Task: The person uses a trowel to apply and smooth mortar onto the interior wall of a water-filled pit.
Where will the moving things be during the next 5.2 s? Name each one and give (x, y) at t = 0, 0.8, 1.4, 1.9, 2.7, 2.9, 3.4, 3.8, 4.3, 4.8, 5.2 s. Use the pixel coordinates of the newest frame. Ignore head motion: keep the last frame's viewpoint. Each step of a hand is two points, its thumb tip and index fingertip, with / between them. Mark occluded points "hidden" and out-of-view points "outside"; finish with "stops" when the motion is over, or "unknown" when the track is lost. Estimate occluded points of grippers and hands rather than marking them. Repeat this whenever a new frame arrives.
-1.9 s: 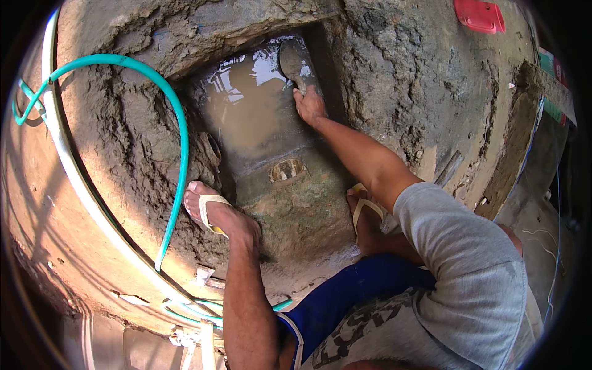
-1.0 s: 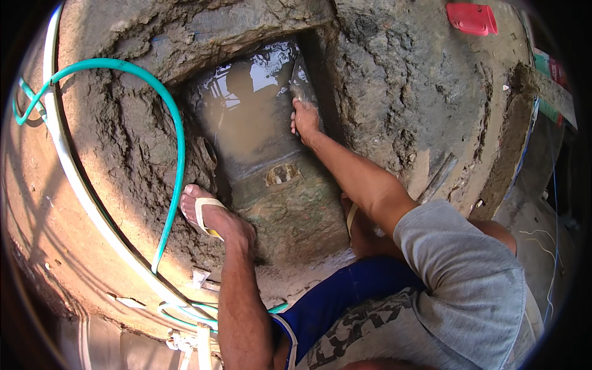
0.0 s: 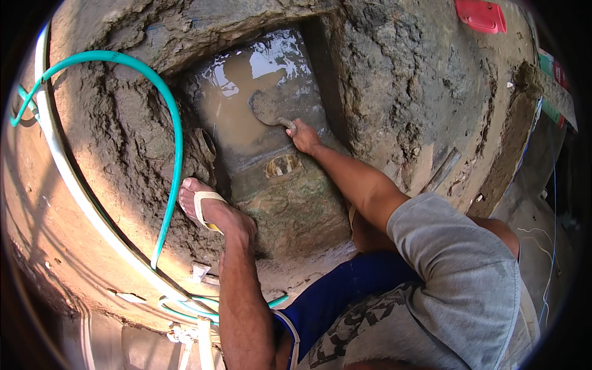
metal masonry trowel: (272, 114) (308, 91) (454, 123) (247, 110) (303, 117) (315, 114) (319, 120) (445, 116) (270, 116) (304, 108) (317, 106)
right hand: (288, 130)/(295, 124) (302, 121)/(317, 115) (444, 133)/(446, 128) (267, 92)/(270, 91) (304, 98)/(313, 93) (314, 96)/(321, 92) (317, 91)/(321, 90) (448, 90)/(445, 88) (275, 89)/(280, 87) (300, 85)/(305, 84) (314, 88)/(315, 86)

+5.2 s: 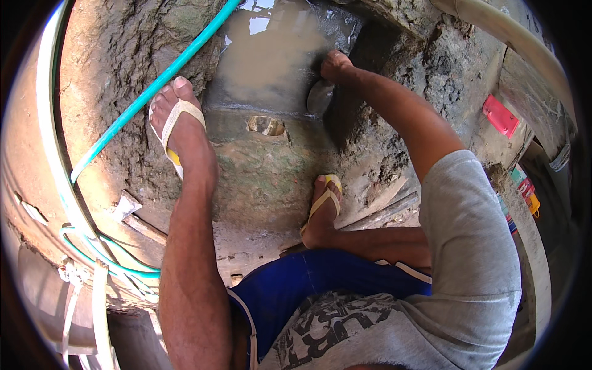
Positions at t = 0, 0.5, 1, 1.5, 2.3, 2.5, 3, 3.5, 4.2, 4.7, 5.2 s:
metal masonry trowel: (322, 92) (372, 132) (346, 81) (309, 27) (311, 3) hidden hidden hidden hidden (302, 4) (316, 23)
left hand: (180, 84)/(174, 92) (183, 83)/(174, 90) (181, 83)/(167, 91) (180, 83)/(165, 91) (180, 84)/(170, 97) (181, 88)/(169, 103) (184, 92)/(168, 104) (186, 92)/(165, 102) (181, 99)/(168, 97) (181, 95)/(173, 95) (178, 86)/(168, 97)
right hand: (332, 76)/(332, 75) (397, 115)/(401, 114) (381, 117)/(386, 107) (301, 57)/(313, 49) (305, 1)/(309, 9) (298, 1)/(303, 4) outside outside outside (304, 14)/(314, 7) (308, 58)/(321, 39)

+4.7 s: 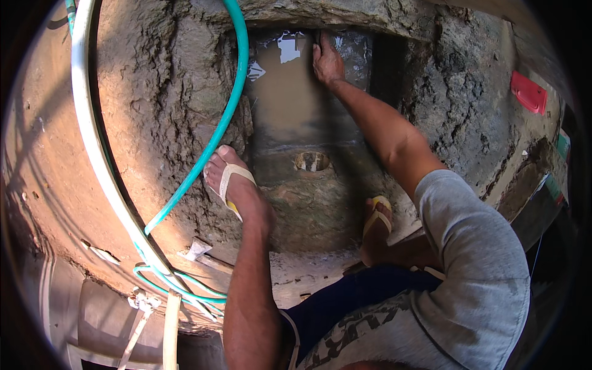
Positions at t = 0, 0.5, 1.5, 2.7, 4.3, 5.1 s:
metal masonry trowel: (317, 37) (336, 54) (326, 88) (286, 72) (361, 69) (452, 137)
left hand: (232, 153)/(226, 152) (228, 145)/(222, 153) (202, 105)/(193, 76) (196, 44)/(179, 1) stops
right hand: (322, 47)/(329, 36) (339, 89)/(345, 68) (326, 114)/(323, 111) (291, 106)/(298, 101) (351, 94)/(360, 99) (433, 163)/(430, 165)

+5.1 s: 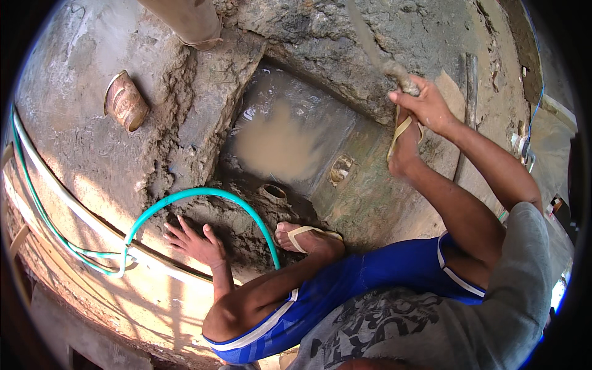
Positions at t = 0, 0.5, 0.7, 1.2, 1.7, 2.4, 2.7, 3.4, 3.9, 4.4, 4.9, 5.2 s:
metal masonry trowel: (377, 54) (276, 139) (277, 125) (280, 91) (282, 90) (351, 22) (380, 17) (394, 0) (428, 5) outside (440, 33) (458, 42)
right hand: (389, 97)/(394, 95) (304, 149)/(306, 140) (303, 138)/(307, 129) (300, 108)/(305, 99) (304, 115)/(313, 104) (374, 57)/(384, 54) (407, 45)/(418, 49) (416, 26)/(425, 29) (442, 35)/(443, 46) (440, 2)/(437, 14) (441, 49)/(434, 61) (457, 72)/(453, 83)

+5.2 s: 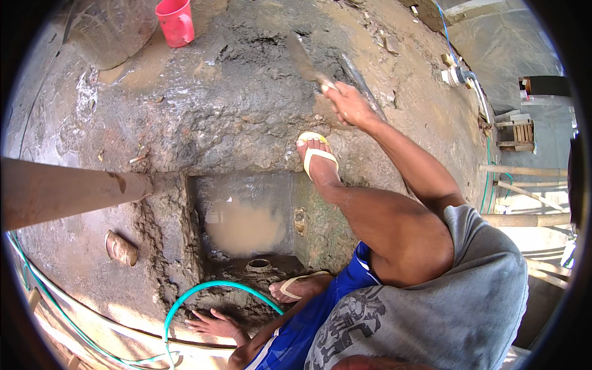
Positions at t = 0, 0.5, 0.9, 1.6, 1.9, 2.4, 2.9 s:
metal masonry trowel: (308, 65) (303, 78) (342, 82) (337, 88) (335, 106) (273, 70) (219, 153)
right hand: (321, 91)/(327, 101) (322, 101)/(333, 104) (348, 101)/(356, 101) (350, 109)/(361, 109) (348, 114)/(359, 111) (296, 88)/(309, 82) (249, 141)/(256, 127)

